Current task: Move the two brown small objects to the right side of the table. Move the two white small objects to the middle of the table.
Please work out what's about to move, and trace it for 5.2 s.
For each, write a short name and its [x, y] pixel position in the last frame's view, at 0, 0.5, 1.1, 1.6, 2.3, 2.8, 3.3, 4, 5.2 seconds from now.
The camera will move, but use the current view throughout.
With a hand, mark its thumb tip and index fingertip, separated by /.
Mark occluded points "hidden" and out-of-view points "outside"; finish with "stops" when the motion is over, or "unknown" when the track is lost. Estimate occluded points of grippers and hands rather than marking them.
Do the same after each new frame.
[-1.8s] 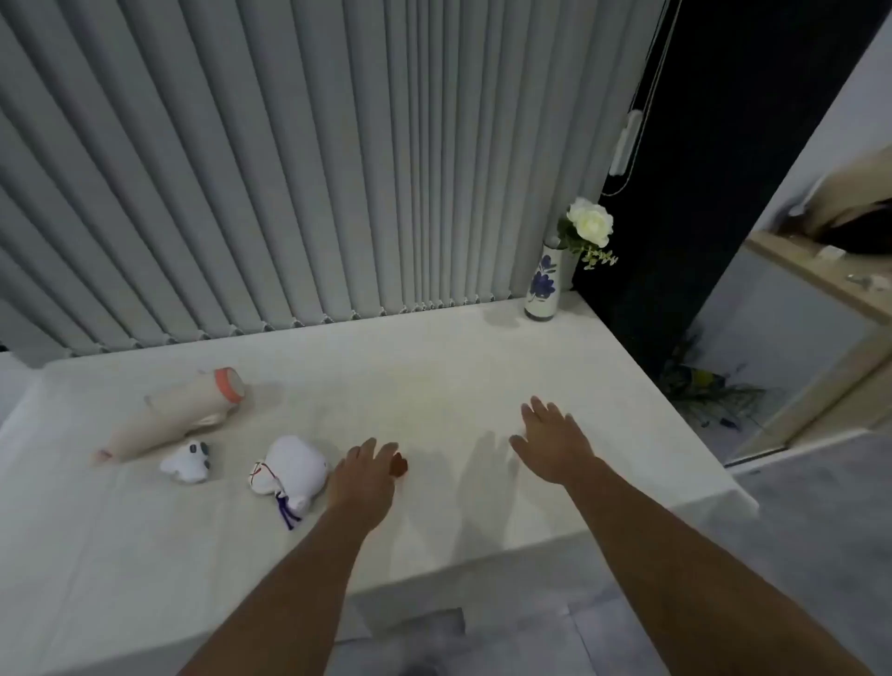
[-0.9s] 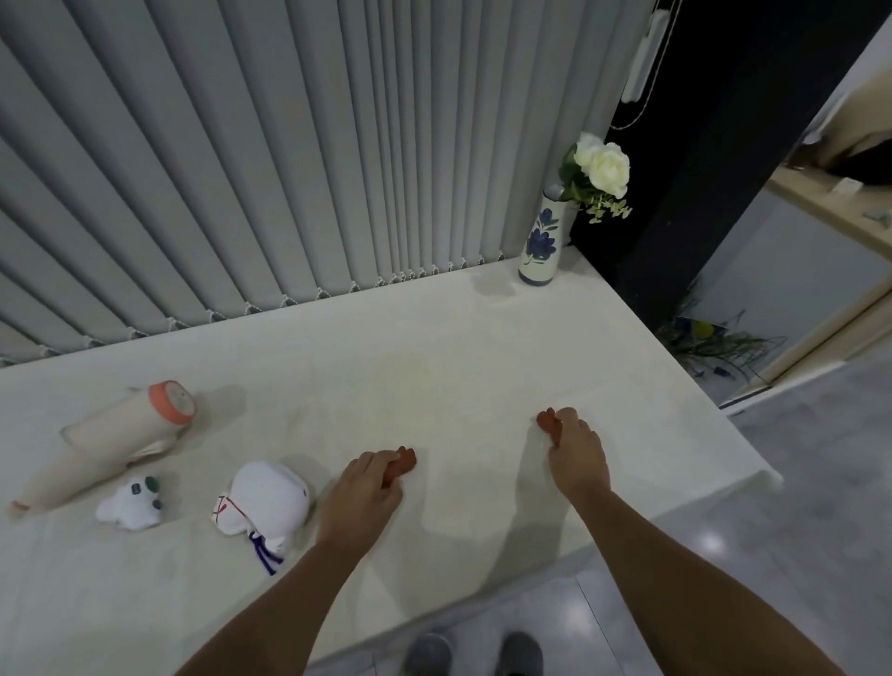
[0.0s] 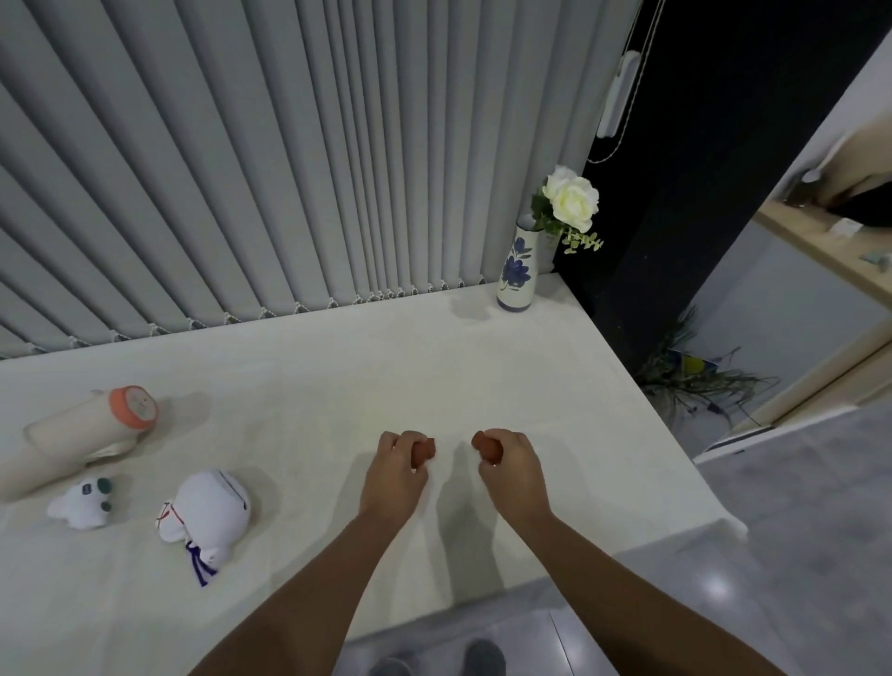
small brown figurine: [422, 450] [459, 433] [468, 425] [469, 429] stops
small brown figurine: [486, 446] [496, 430] stops
small white cat figurine: [82, 503] [82, 503] [82, 503] [82, 503] [82, 503] [82, 503] [82, 503] [82, 503] [143, 467]
white cat figurine with red collar and purple tassel: [206, 514] [206, 514] [206, 514] [206, 514] [206, 514] [206, 514] [206, 514] [206, 514] [187, 467]
left hand: [418, 468]/[428, 448] [453, 438]/[463, 415] [461, 437]/[474, 413] [458, 442]/[477, 421] [460, 436]/[469, 408] [371, 437]/[368, 411] [175, 482]/[174, 453] [72, 557]/[71, 512] [123, 490]/[130, 462]
right hand: [495, 464]/[480, 444] [500, 437]/[493, 419] [501, 438]/[491, 429] [502, 441]/[491, 439] [502, 432]/[494, 443] [439, 444]/[429, 406] [241, 501]/[248, 455] [169, 568]/[191, 507] [175, 468]/[211, 465]

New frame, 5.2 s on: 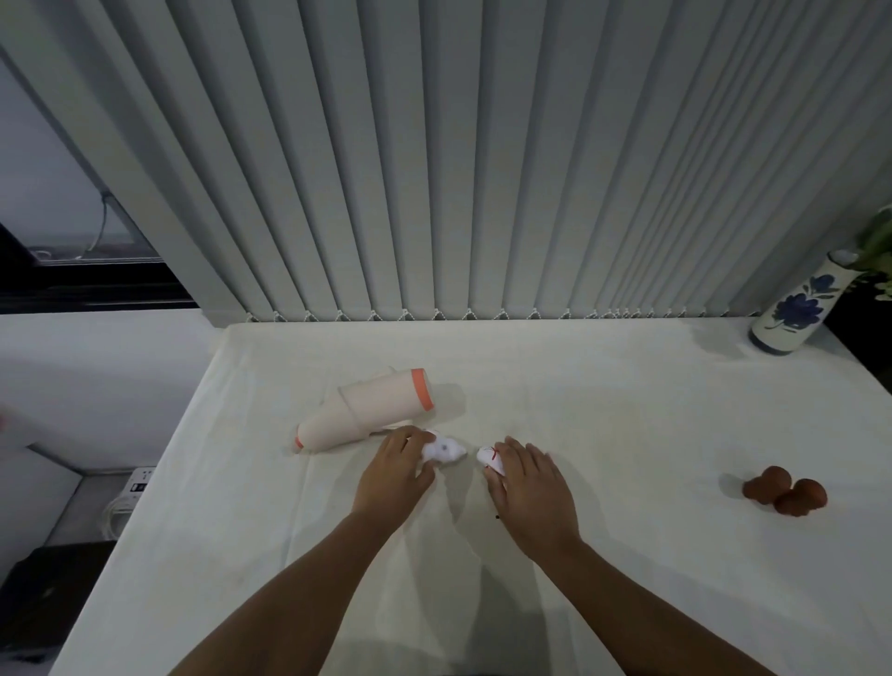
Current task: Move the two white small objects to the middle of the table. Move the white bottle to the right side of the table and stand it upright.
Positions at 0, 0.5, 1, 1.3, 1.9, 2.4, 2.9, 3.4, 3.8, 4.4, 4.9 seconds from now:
small white cat figurine: [442, 450] [463, 439] [553, 419] [607, 423] [630, 426] [625, 429] [627, 429] [619, 427] stops
white cat figurine with red collar and purple tassel: [495, 461] [514, 453] [627, 434] [664, 446] [674, 449] [678, 447] [678, 446] [704, 455] stops
left hand: [426, 469]/[431, 443] [458, 451]/[455, 431] [548, 426]/[546, 404] [604, 427]/[601, 405] [639, 421]/[629, 410] [624, 423]/[626, 407] [624, 424]/[626, 402] [585, 417]/[587, 389] [452, 397]/[445, 375] [336, 425]/[329, 388] [331, 453]/[326, 388]
right hand: [494, 462]/[500, 462] [510, 461]/[512, 440] [632, 442]/[626, 438] [674, 447]/[665, 436] [688, 447]/[675, 431] [686, 449]/[682, 433] [684, 447]/[682, 432] [681, 450]/[664, 411] [528, 441]/[530, 397] [357, 461]/[361, 403] [360, 448]/[359, 390]

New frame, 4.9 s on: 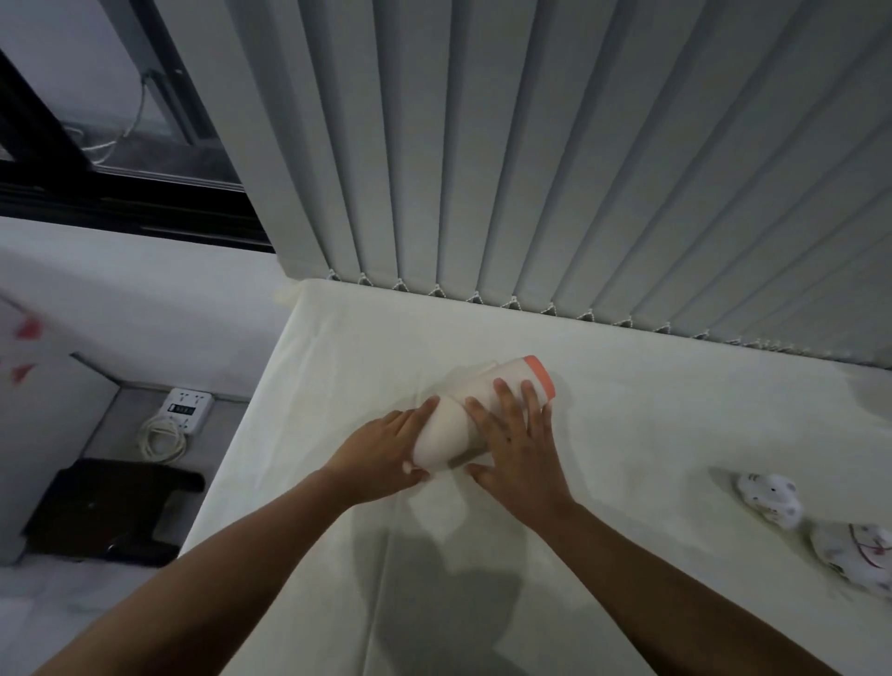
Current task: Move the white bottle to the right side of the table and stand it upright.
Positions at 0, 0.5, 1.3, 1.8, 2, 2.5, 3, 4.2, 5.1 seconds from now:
white doll-shaped bottle with orange base: [474, 414] [485, 407] [498, 374] [622, 393] [686, 404] [744, 407] [761, 420] [776, 416] outside
left hand: [434, 472]/[432, 393] [441, 458]/[460, 383] [495, 374]/[502, 369] [638, 375]/[628, 377] [714, 387]/[701, 391] [790, 392]/[752, 390] [777, 419]/[755, 405] [804, 464]/[769, 401] outside
right hand: [465, 470]/[472, 402] [482, 453]/[483, 383] [516, 369]/[510, 350] [646, 392]/[642, 360] [716, 401]/[710, 370] [786, 407]/[769, 376] [806, 428]/[799, 389] [784, 458]/[801, 404] outside

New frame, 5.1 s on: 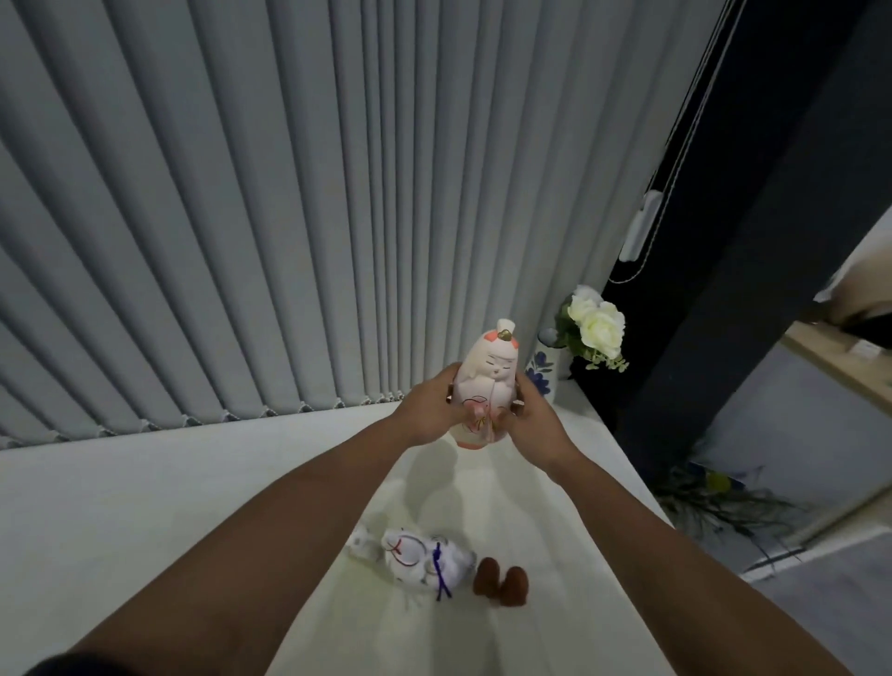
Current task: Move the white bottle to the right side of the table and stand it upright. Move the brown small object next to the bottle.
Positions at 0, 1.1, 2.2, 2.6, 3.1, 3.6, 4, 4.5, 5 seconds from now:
small brown figurine: [486, 577] [486, 577] [486, 577] [486, 577] [490, 574] [487, 573] [493, 557] [536, 501] [547, 470]
small brown figurine: [513, 585] [513, 585] [513, 585] [513, 585] [514, 589] [519, 584] [531, 570] [578, 502] [593, 462]
white doll-shaped bottle with orange base: [485, 387] [499, 374] stops
left hand: [485, 410]/[477, 373] [501, 392]/[489, 359] [495, 436]/[486, 394] [521, 544]/[504, 501] [492, 582]/[492, 552] [484, 581]/[489, 557] [498, 568]/[498, 542] [544, 509]/[536, 482] [559, 475]/[544, 448]
right hand: [491, 411]/[493, 369] [511, 393]/[513, 363] [516, 424]/[510, 405] [533, 533]/[521, 499] [515, 582]/[511, 553] [514, 592]/[509, 566] [534, 578]/[529, 556] [586, 506]/[571, 486] [602, 462]/[585, 448]

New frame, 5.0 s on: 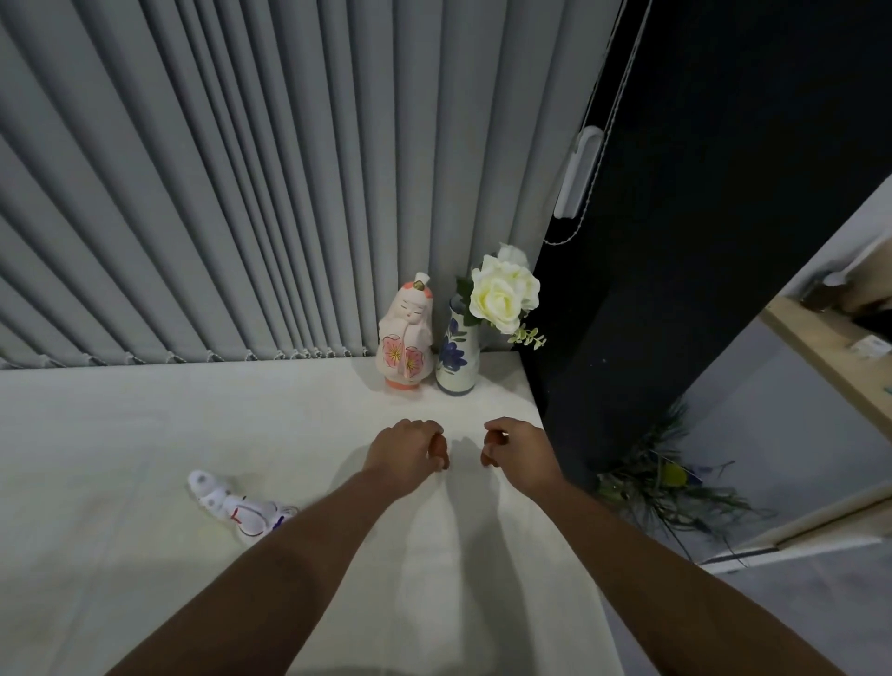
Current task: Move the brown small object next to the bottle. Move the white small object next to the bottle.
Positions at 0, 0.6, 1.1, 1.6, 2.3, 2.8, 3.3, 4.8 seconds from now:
small brown figurine: [439, 449] [455, 429] stops
small brown figurine: [493, 446] [473, 427] stops
small white cat figurine: [212, 493] [212, 493] [212, 493] [212, 493] [212, 493] [219, 502] [227, 493] [347, 395]
white cat figurine with red collar and purple tassel: [259, 520] [259, 520] [259, 520] [259, 520] [259, 520] [249, 518] [252, 521] [378, 410]
left hand: [443, 457]/[439, 426] [453, 434]/[453, 424] [455, 435]/[457, 418] [446, 437]/[446, 403] [287, 450]/[298, 428] [180, 497]/[210, 470] [198, 496]/[215, 456] [318, 389]/[338, 369]
right hand: [498, 448]/[486, 430] [476, 424]/[471, 414] [478, 430]/[473, 424] [478, 430]/[479, 423] [357, 470]/[369, 439] [217, 536]/[249, 494] [232, 524]/[245, 498] [373, 405]/[382, 386]

